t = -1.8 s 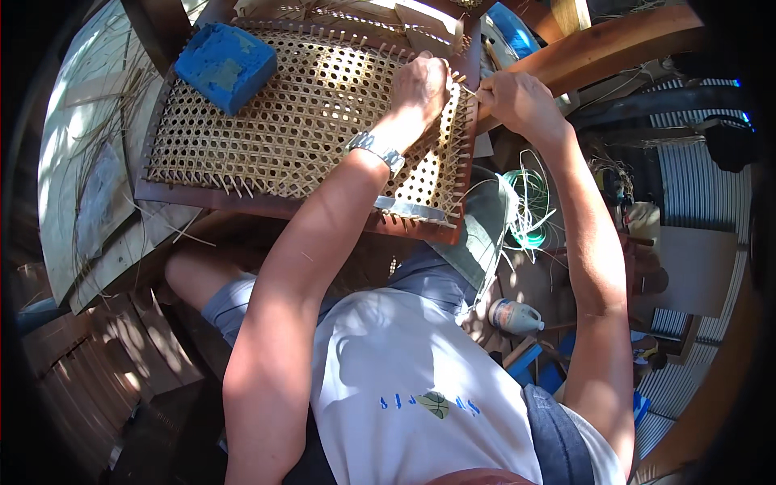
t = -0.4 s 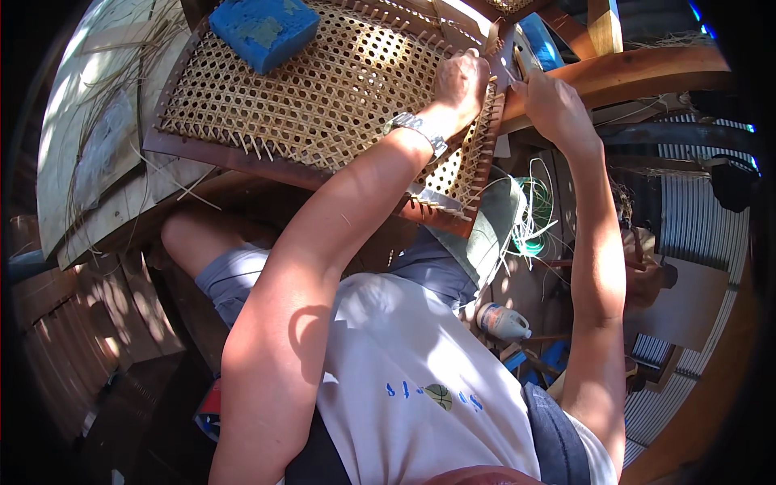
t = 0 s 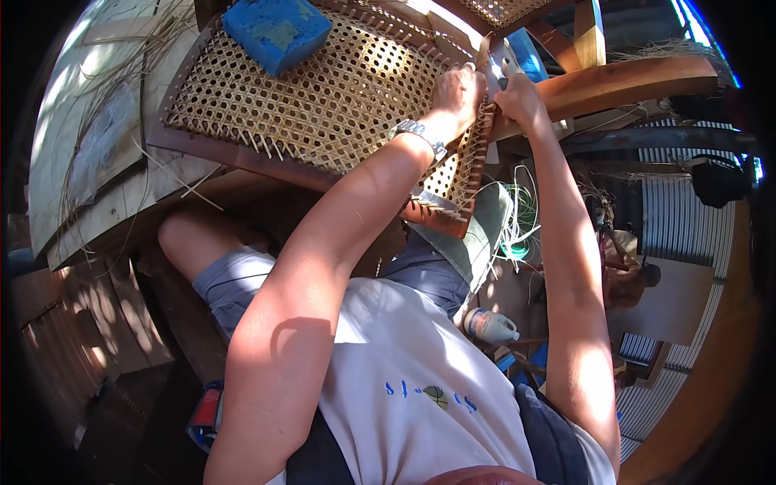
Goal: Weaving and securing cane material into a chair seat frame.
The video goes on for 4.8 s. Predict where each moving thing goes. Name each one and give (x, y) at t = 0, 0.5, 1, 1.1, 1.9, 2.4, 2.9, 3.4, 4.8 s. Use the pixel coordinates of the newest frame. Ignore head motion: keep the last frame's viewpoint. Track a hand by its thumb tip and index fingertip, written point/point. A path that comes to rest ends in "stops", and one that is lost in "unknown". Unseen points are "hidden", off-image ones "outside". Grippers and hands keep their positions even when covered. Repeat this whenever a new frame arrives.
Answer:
metal awl with dark handle: (501, 76) (494, 69) (547, 99) (579, 164) (484, 78) (525, 90) hidden hidden hidden
left hand: (476, 72)/(473, 83) (471, 84)/(473, 81) (472, 89)/(473, 81) (473, 90)/(471, 77) (472, 100)/(465, 77) (464, 101)/(465, 80) (492, 84)/(494, 78) (481, 97)/(478, 93) (500, 99)/(495, 93)
right hand: (495, 90)/(502, 90) (490, 89)/(496, 69) (532, 101)/(538, 117) (561, 144)/(554, 155) (493, 104)/(494, 102) (513, 99)/(512, 96) (546, 116)/(545, 119) (551, 112)/(548, 117) (546, 220)/(538, 229)

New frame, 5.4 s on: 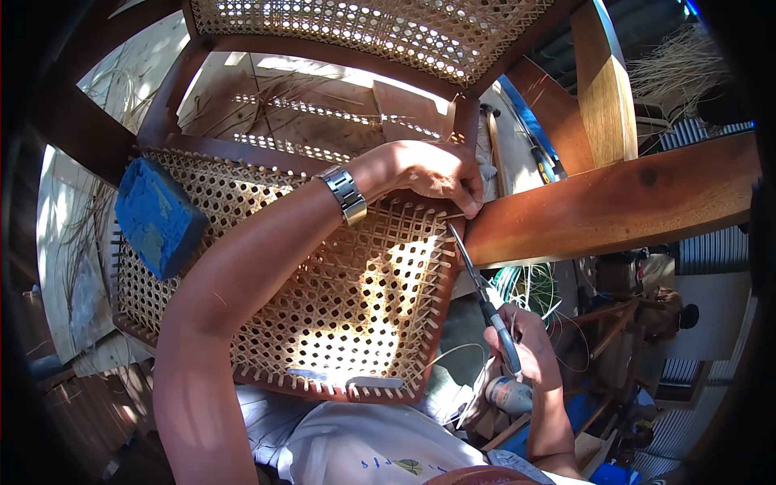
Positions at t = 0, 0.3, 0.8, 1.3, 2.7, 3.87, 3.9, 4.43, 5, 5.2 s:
dark-handled knife: hidden hidden hidden hidden hidden (488, 273) (484, 274) (479, 256) (459, 254) (456, 252)
long-nose pliers: (487, 303) (486, 301) (484, 295) (478, 288) hidden hidden hidden hidden hidden hidden
left hand: (474, 216)/(467, 208) (478, 215)/(472, 207) (479, 217)/(473, 207) (479, 214)/(467, 206) (436, 218)/(442, 211) (442, 213)/(438, 208) (440, 214)/(438, 210) (434, 207)/(439, 205) (432, 207)/(446, 202) (433, 205)/(446, 204)
right hand: (484, 333)/(492, 335) (474, 329)/(488, 332) (475, 313)/(488, 328) (467, 304)/(477, 319) (509, 168)/(512, 160) (493, 295)/(503, 271) (494, 289)/(502, 269) (482, 280)/(496, 266) (460, 264)/(477, 271) (456, 267)/(474, 271)

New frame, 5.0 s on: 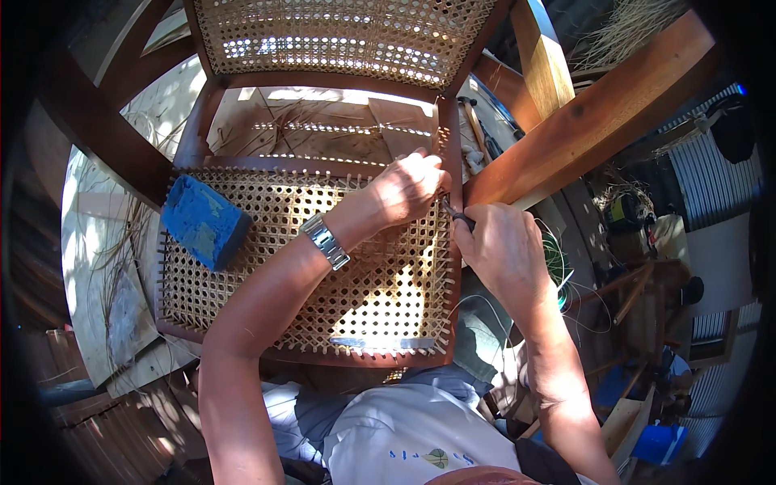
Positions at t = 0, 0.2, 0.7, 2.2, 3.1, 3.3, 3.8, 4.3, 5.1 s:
dark-handled knife: (458, 215) (455, 213) (456, 227) (489, 271) (478, 292) (475, 299) (473, 300) (510, 292) (370, 400)
left hand: (433, 191)/(443, 185) (433, 190)/(444, 187) (432, 193)/(450, 190) (423, 204)/(441, 189) (414, 224)/(427, 202) (418, 216)/(437, 196) (411, 223)/(431, 193) (411, 217)/(441, 192) (367, 417)/(371, 373)
right hand: (460, 221)/(476, 226) (457, 223)/(473, 227) (458, 238)/(466, 222) (494, 287)/(500, 265) (484, 305)/(488, 285) (481, 311)/(484, 292) (479, 312)/(481, 294) (530, 302)/(508, 290) (384, 412)/(387, 385)

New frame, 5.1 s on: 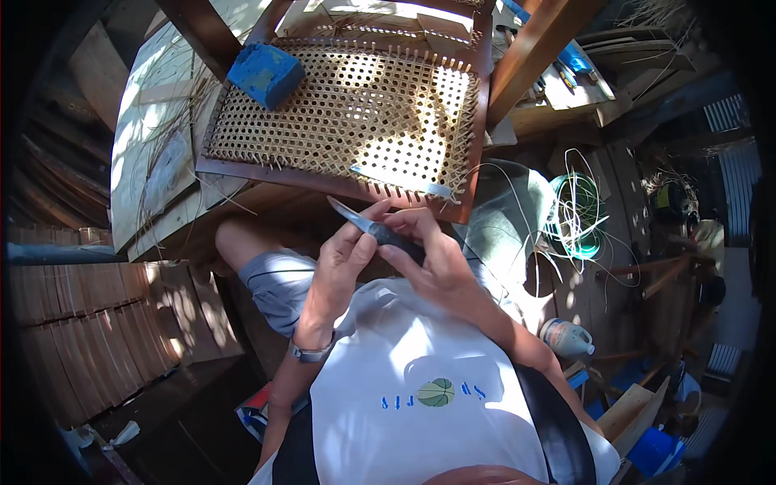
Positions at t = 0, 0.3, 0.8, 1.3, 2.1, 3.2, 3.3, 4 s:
dark-handled knife: (376, 230) (322, 247) (354, 257) (430, 213) (517, 183) (495, 198) (494, 199) (620, 145)
left hand: (366, 231)/(384, 209) (302, 229)/(340, 223) (350, 246)/(375, 231) (329, 220)/(331, 207) (260, 205)/(255, 198) (254, 214)/(250, 207) (261, 215)/(257, 208) (313, 202)/(311, 201)
right hand: (388, 250)/(396, 220) (377, 277)/(378, 252) (365, 279)/(363, 250) (426, 225)/(422, 216) (503, 186)/(494, 188) (473, 198)/(469, 200) (472, 198)/(468, 200) (608, 117)/(592, 112)

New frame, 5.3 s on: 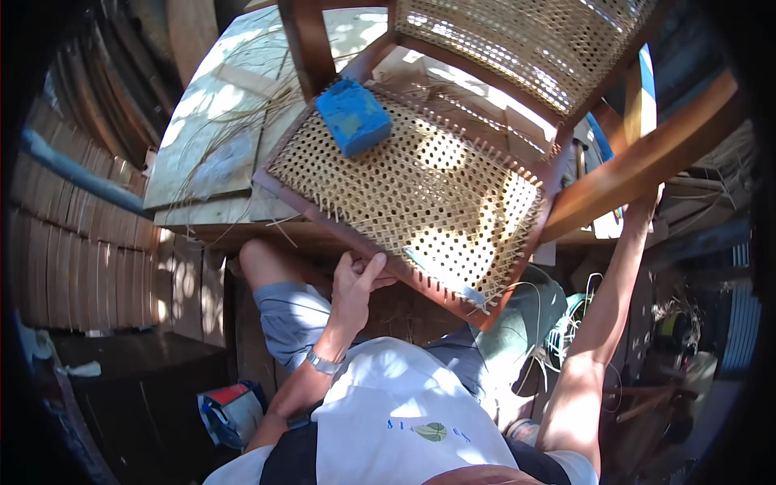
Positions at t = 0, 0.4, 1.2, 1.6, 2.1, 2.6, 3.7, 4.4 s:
wooden chair with woven cane seat: (410, 196) (410, 198) (356, 185) (359, 182) (357, 179) (356, 170) (321, 141) (309, 147)
dark-handled knife: hidden hidden (648, 156) (656, 163) (665, 172) (660, 194) (503, 79) (550, 118)
left hand: (380, 254)/(379, 252) (361, 248)/(361, 248) (282, 210)/(283, 214) (283, 215)/(292, 215) (297, 216)/(290, 201) (313, 202)/(293, 187) (266, 215)/(260, 197) (280, 248)/(277, 227)
right hand: (647, 170)/(644, 159) (680, 164)/(666, 143) (616, 120)/(627, 113) (612, 124)/(621, 115) (634, 123)/(640, 130) (642, 145)/(639, 149) (444, 60)/(512, 60) (468, 82)/(520, 71)

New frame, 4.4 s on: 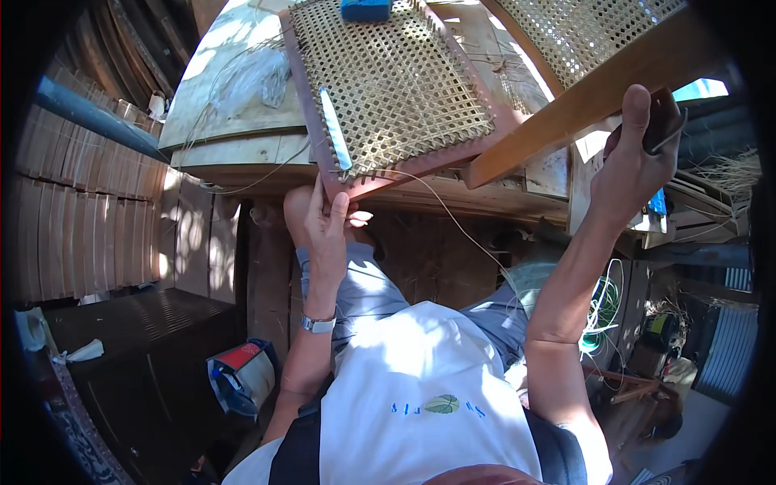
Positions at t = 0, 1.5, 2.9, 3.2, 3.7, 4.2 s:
blue sponge block: (366, 8) (380, 19) (457, 79) (465, 61) (448, 76) (474, 59)
left hand: (341, 192)/(332, 169) outside/(359, 2) (450, 87)/(433, 50) (472, 78)/(444, 54) (430, 103)/(422, 82) (460, 85)/(446, 63)
right hand: (627, 82)/(642, 82) (588, 287)/(593, 291) stops

